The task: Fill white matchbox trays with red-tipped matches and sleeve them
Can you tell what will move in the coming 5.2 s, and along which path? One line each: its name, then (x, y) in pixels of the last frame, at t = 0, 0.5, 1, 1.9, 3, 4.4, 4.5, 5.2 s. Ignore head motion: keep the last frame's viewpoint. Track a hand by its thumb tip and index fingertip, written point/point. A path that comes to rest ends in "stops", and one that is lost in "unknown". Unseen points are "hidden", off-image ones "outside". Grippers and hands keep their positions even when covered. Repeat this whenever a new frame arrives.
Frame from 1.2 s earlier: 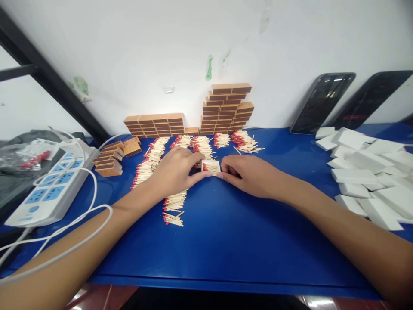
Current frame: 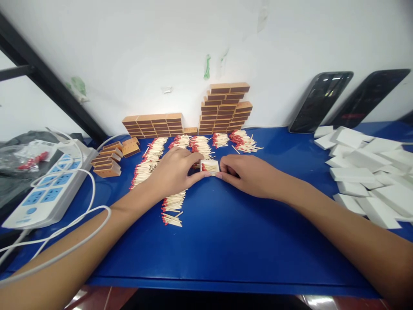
right hand: (218, 173)/(228, 177) (218, 173)/(228, 177) (218, 175)/(228, 177) (224, 170)/(231, 174) (221, 167)/(219, 163) (213, 166)/(221, 164) (214, 165)/(221, 165) (215, 163)/(214, 164)

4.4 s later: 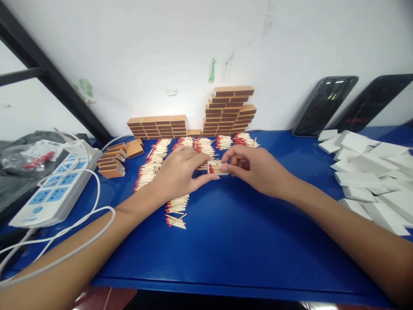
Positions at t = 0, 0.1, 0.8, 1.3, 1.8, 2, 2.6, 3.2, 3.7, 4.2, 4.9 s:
white matchbox tray with matches: (217, 168) (218, 169) (214, 164) (212, 166) (212, 168) (212, 163) (205, 146) (204, 144) (205, 147) stops
left hand: (219, 178)/(209, 163) (220, 179)/(210, 164) (217, 173)/(208, 158) (213, 172)/(206, 160) (210, 175)/(207, 162) (210, 171)/(204, 159) (205, 154)/(196, 144) (204, 152)/(195, 144) (205, 154)/(197, 145) stops
right hand: (217, 168)/(225, 166) (218, 167)/(225, 167) (220, 165)/(219, 166) (218, 172)/(218, 175) (219, 176)/(217, 177) (221, 173)/(218, 175) (215, 180)/(210, 176) (215, 179)/(212, 174) (218, 173)/(219, 175) (205, 185)/(208, 183) (214, 179)/(219, 184)

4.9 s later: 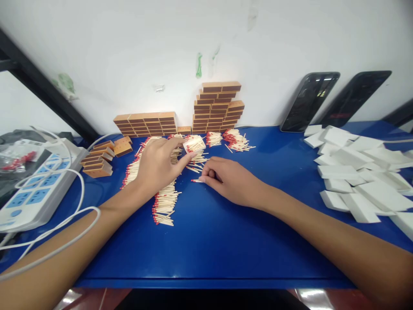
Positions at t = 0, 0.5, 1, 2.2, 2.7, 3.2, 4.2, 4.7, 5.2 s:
white matchbox tray with matches: (194, 145) (197, 152) (201, 162) (208, 171) (206, 168) (205, 168) (201, 165) (197, 159) (196, 157)
few loose red-tipped matches: (197, 181) (197, 186) (196, 186) (204, 166) (204, 166) hidden hidden hidden hidden
left hand: (194, 154)/(186, 144) (197, 160)/(189, 148) (197, 170)/(196, 158) (207, 181)/(201, 169) (206, 178)/(199, 167) (205, 178)/(199, 165) (203, 175)/(198, 166) (197, 166)/(192, 156) (199, 163)/(193, 151)
right hand: (202, 177)/(207, 182) (200, 184)/(207, 185) (200, 186)/(207, 186) (207, 165)/(211, 167) (207, 167)/(209, 169) (207, 168)/(209, 170) (208, 173)/(207, 177) (201, 186)/(199, 178) (198, 192)/(192, 183)

